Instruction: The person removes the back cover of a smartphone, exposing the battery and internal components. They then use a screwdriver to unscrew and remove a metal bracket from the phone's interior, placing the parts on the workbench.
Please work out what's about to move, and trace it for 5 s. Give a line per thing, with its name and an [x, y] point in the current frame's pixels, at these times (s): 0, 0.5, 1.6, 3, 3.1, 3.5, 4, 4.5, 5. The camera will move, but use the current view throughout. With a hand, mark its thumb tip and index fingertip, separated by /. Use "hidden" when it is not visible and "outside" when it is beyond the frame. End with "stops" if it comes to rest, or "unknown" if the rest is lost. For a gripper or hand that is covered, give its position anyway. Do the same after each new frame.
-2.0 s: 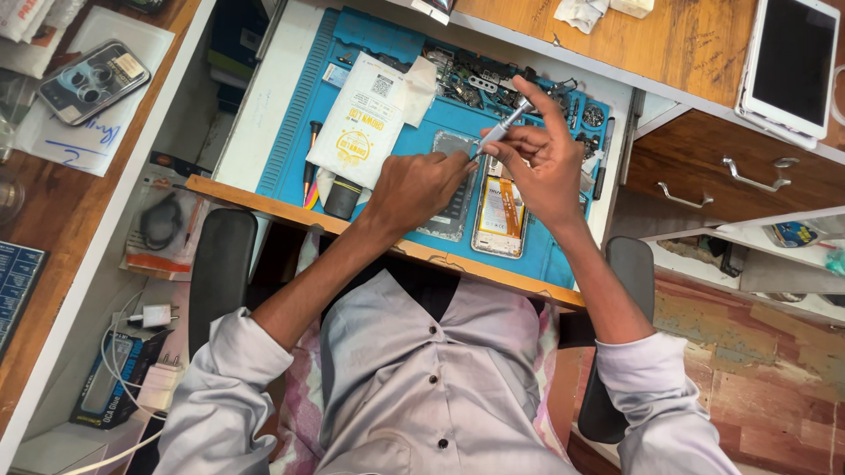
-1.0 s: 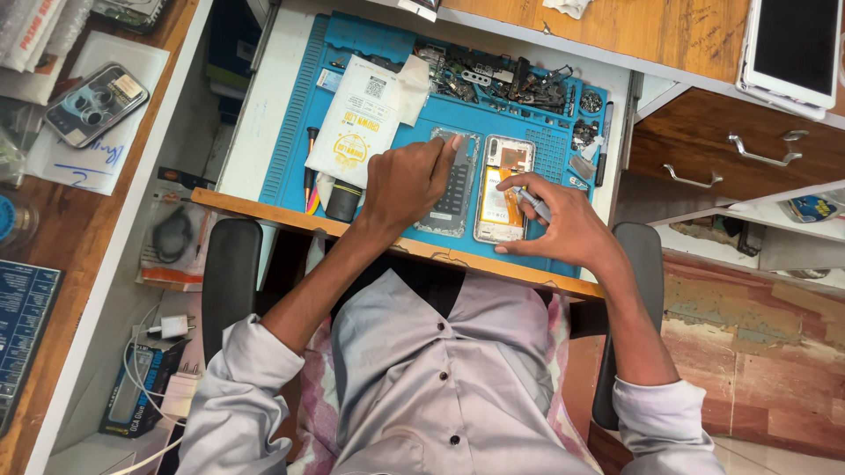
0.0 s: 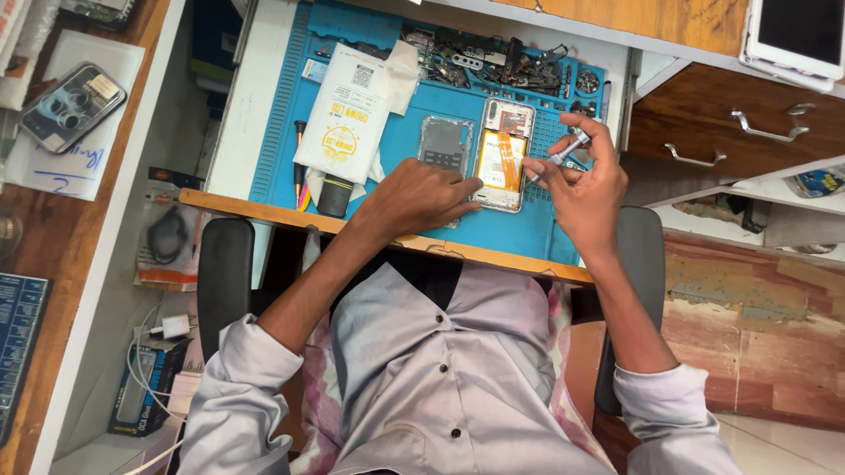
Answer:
silver precision screwdriver: [560, 157] [553, 158] [544, 169] [540, 172] [536, 176] stops
right hand: [533, 159]/[562, 118] [532, 164]/[558, 113] [527, 178]/[539, 151] [539, 183]/[530, 159] [548, 179]/[530, 161] [550, 180]/[536, 148] [581, 171]/[540, 144] [547, 186]/[534, 151] [556, 174]/[532, 150]

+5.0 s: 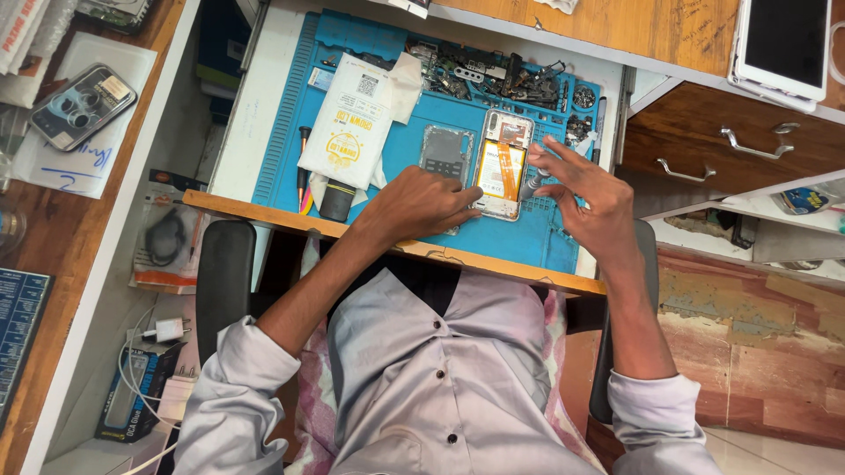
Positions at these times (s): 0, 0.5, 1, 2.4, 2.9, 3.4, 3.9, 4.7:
silver precision screwdriver: [533, 183] [540, 185] [537, 174] [546, 199] [533, 177] [535, 177] [534, 201] [527, 218]
left hand: [476, 215]/[467, 199] [479, 210]/[475, 197] [490, 212]/[488, 192] [483, 216]/[478, 205] [484, 217]/[479, 206] [484, 217]/[479, 205] [488, 215]/[488, 195] [485, 204]/[494, 193]
right hand: [555, 180]/[532, 155] [563, 173]/[540, 150] [526, 180]/[546, 138] [516, 204]/[523, 196] [516, 202]/[528, 196] [518, 204]/[528, 197] [514, 204]/[524, 197] [508, 193]/[501, 199]

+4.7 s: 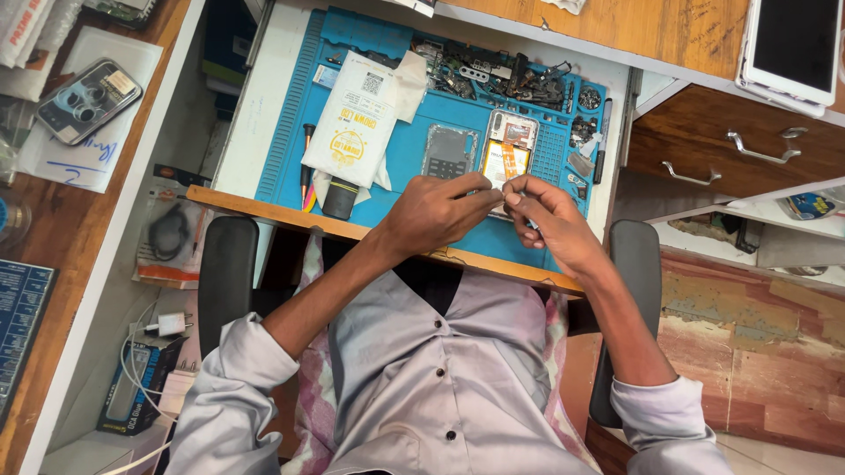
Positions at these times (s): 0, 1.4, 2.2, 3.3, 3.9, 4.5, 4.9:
silver precision screwdriver: [531, 222] [555, 172] [545, 178] [545, 207] [536, 210] stops
left hand: [489, 207]/[498, 197] [465, 186]/[454, 181] [482, 219]/[478, 210] stops
right hand: [512, 196]/[505, 202] [533, 180]/[561, 139] [528, 189]/[542, 152] [548, 209]/[550, 176] [569, 217]/[543, 182] [540, 211]/[540, 179] [539, 212]/[542, 177]

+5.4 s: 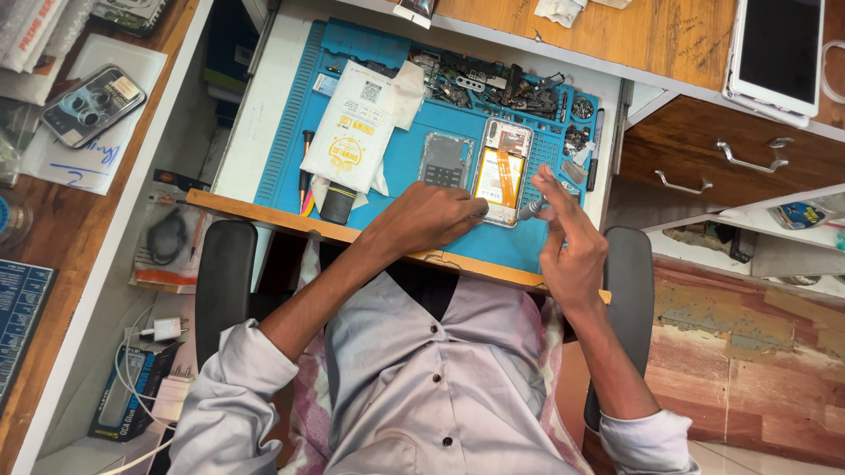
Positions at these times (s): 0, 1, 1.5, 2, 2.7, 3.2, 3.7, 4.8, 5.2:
silver precision screwdriver: [533, 208] [531, 208] [542, 202] [548, 199] [552, 200] [546, 195] [523, 201] stops
left hand: [478, 223]/[473, 214] [484, 235]/[481, 228] [483, 225]/[474, 221] [481, 223]/[471, 220] [506, 231]/[498, 220] [463, 194]/[459, 187] [447, 198]/[428, 197] [445, 158]/[441, 160] [455, 164]/[448, 164]
right hand: [556, 217]/[539, 175] [518, 215]/[550, 172] [537, 206]/[575, 165] [547, 204]/[576, 158] [547, 202]/[583, 157] [534, 201]/[572, 157] [505, 211]/[527, 175] [522, 212]/[526, 170] [520, 209]/[529, 175]

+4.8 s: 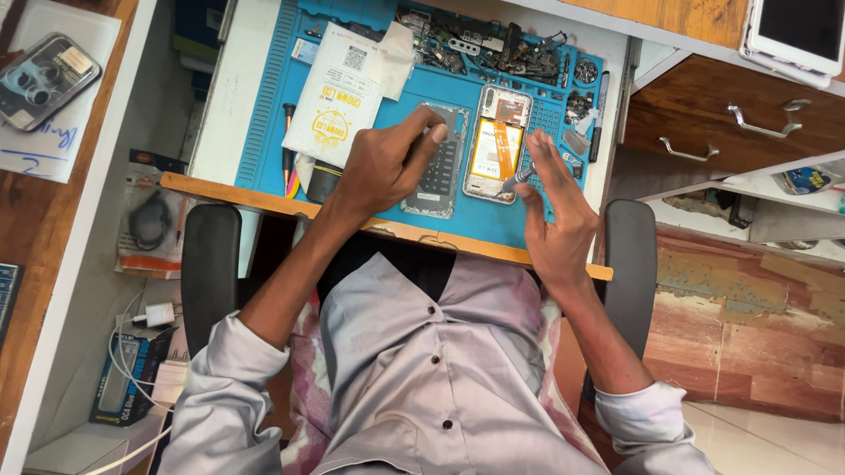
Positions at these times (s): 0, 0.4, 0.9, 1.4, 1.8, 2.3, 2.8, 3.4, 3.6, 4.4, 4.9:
silver precision screwdriver: [520, 178] [526, 180] [522, 183] [525, 173] [537, 168] [536, 168] [544, 166] [555, 163] [547, 166] [528, 167] [528, 165]
left hand: [441, 131]/[437, 133] [452, 137]/[444, 138] [465, 168]/[454, 163] [480, 211]/[478, 186] [477, 201]/[472, 198] [481, 205]/[474, 198] [484, 200]/[477, 197] [487, 194]/[482, 187] [450, 187]/[442, 177] [455, 154]/[435, 159] [451, 141]/[438, 144]
right hand: [523, 190]/[529, 143] [521, 186]/[532, 149] [547, 186]/[534, 147] [517, 184]/[544, 135] [528, 177]/[570, 127] [526, 178]/[561, 128] [532, 175]/[573, 128] [537, 173]/[581, 126] [533, 173]/[571, 127] [523, 175]/[535, 140] [508, 176]/[524, 149]

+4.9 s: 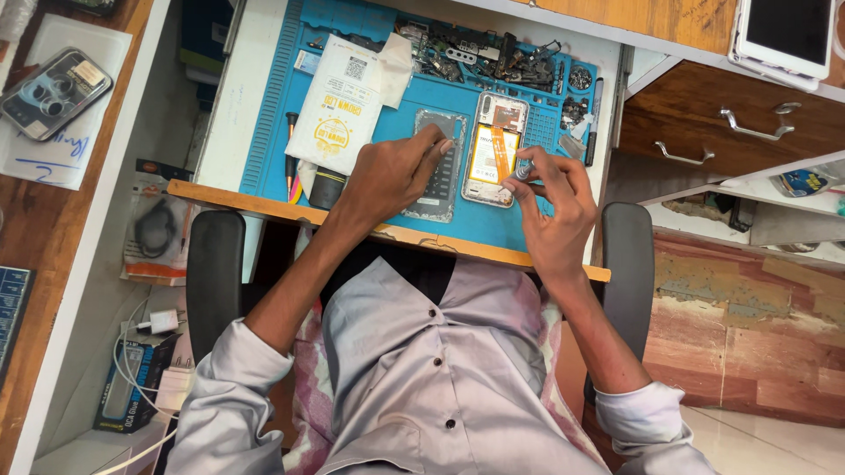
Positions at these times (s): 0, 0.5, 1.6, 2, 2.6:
left hand: [448, 147]/[435, 150] [444, 144]/[431, 149] [446, 146]/[433, 150] [447, 148]/[434, 152] [481, 203]/[477, 187]
right hand: [504, 180]/[519, 153] [510, 176]/[526, 149] [520, 180]/[526, 146] [533, 186]/[536, 142] [524, 180]/[543, 133]

